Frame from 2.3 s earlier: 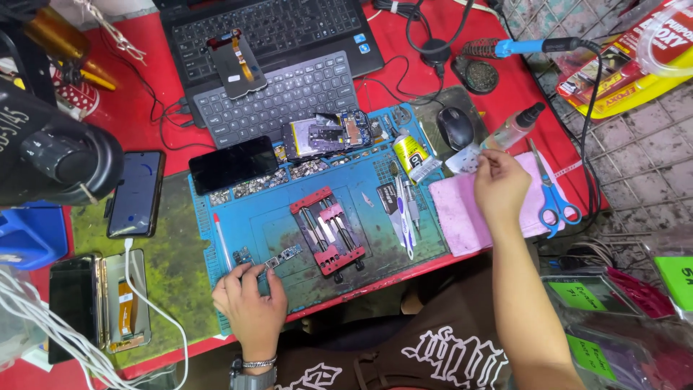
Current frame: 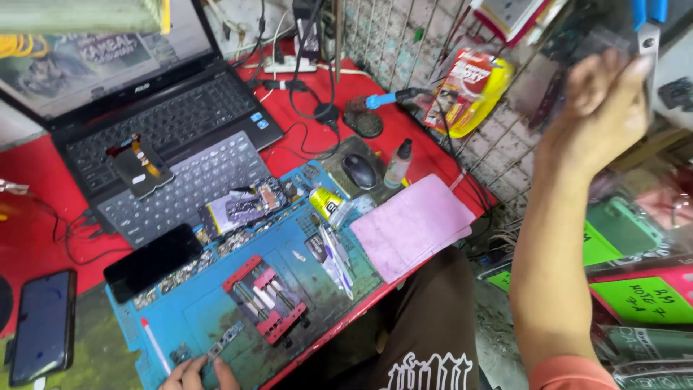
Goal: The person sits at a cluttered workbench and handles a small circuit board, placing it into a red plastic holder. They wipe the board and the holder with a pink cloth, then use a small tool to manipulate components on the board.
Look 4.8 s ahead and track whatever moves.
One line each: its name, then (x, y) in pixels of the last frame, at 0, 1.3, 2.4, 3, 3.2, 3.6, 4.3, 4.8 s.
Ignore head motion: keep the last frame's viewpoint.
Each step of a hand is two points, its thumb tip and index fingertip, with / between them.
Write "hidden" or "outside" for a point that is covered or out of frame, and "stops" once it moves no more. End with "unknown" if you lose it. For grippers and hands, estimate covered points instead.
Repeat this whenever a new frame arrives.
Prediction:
pink cloth: (412, 226) (307, 304) (298, 295) (272, 300) (292, 295) (295, 285) (303, 318) (415, 225)
left hand: (213, 359)/(203, 359) (273, 359)/(260, 326) (282, 354)/(225, 323) (284, 352)/(229, 323) (282, 356)/(232, 322) (282, 354)/(236, 321) (276, 357)/(246, 319) (292, 349)/(250, 323)
right hand: (626, 70)/(624, 77) (293, 346)/(271, 336) (282, 333)/(271, 331) (295, 303)/(274, 298) (283, 324)/(265, 321) (310, 304)/(293, 294) (297, 361)/(284, 356) (432, 240)/(414, 214)

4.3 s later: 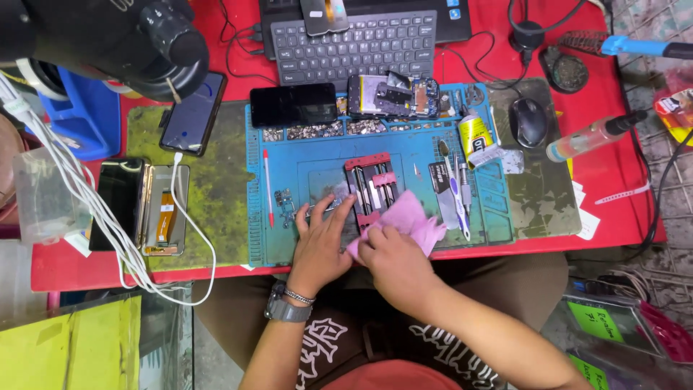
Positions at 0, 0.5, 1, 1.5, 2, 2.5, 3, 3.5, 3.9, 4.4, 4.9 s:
pink cloth: (403, 224) (568, 205) (575, 228) (480, 213) (559, 193) (546, 198) (563, 200) (566, 198) (565, 201) (567, 213) (567, 213)
left hand: (358, 241)/(354, 194) (381, 244)/(354, 199) (370, 243)/(359, 201) (372, 244)/(359, 204) (377, 245)/(358, 208) (370, 244)/(359, 210) (366, 245)/(359, 208) (367, 239)/(360, 205) stops
right hand: (375, 256)/(366, 244) (571, 231)/(570, 194) (546, 224)/(544, 194) (466, 216)/(473, 196) (540, 204)/(571, 186) (523, 209)/(534, 188) (542, 211)/(552, 192) (540, 210)/(552, 193) (539, 210)/(550, 192) (395, 119)/(377, 78) (364, 107)/(345, 64)

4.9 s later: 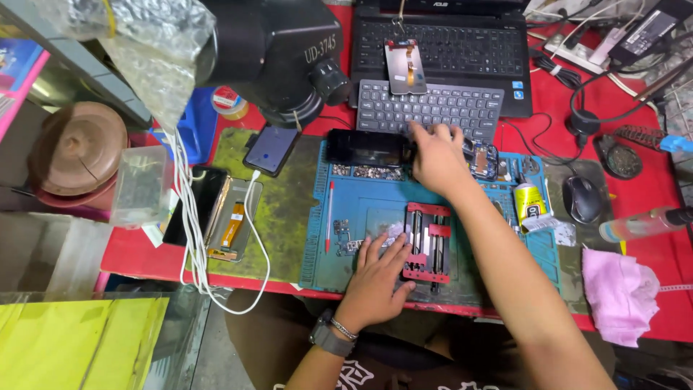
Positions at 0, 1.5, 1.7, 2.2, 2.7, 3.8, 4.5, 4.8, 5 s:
red circuit board holder: (427, 243) (427, 243) (427, 243) (424, 241) (430, 257) (417, 265) stops
left hand: (415, 282)/(412, 244) (408, 279)/(404, 247) (411, 279)/(405, 249) (428, 291)/(408, 249) (434, 310)/(413, 273) (399, 315)/(412, 318) (397, 316)/(398, 319) (389, 311)/(404, 316) (394, 313)/(392, 315)
right hand: (426, 159)/(415, 122) (565, 267)/(569, 259) (563, 267)/(567, 259) (558, 273)/(560, 267) (438, 312)/(446, 324) (438, 314)/(421, 315) (428, 317)/(419, 326) (425, 316)/(419, 324) (420, 318)/(422, 325)

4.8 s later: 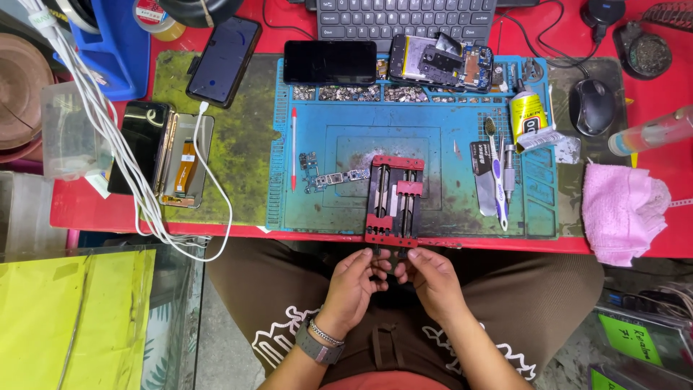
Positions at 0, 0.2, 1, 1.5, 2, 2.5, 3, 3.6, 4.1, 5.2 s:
small circuit board: (330, 178) (330, 178) (330, 178) (330, 178) (330, 178) (330, 178) (330, 178) (330, 178) (330, 178) (387, 225)
left hand: (369, 251)/(386, 254) (374, 252)/(373, 255) (374, 251)/(375, 255) (373, 254)/(382, 254) (360, 248)/(388, 256) (372, 252)/(382, 255) (375, 254)/(379, 260) (374, 253)/(374, 256) (368, 251)/(381, 263) (375, 236)/(378, 221)
right hand: (410, 253)/(404, 261) (404, 255)/(407, 262) (406, 256)/(405, 261) (407, 257)/(406, 262) (407, 258)/(407, 263) (408, 258)/(407, 262) (411, 258)/(404, 262) (410, 260)/(404, 263) (409, 259)/(405, 265) (419, 248)/(426, 222)

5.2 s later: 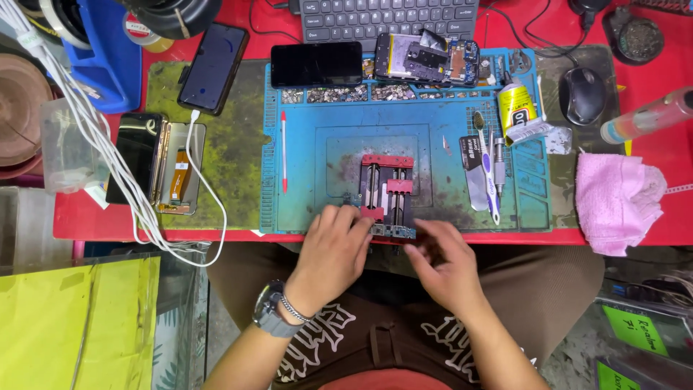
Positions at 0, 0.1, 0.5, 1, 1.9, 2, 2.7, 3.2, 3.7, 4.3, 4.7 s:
small circuit board: (377, 227) (379, 228) (366, 225) stops
left hand: (366, 238)/(369, 223) (368, 238)/(372, 225) (354, 229)/(345, 201) (348, 221)/(344, 201) (345, 217)/(341, 201) (345, 217)/(341, 200) (345, 218)/(341, 203) (343, 217)/(340, 202) (344, 222)/(339, 207) (372, 257)/(373, 258) (366, 253)/(375, 255)
right hand: (411, 249)/(416, 222) (405, 241)/(405, 218) (407, 235)/(400, 217) (407, 231)/(399, 222) stops

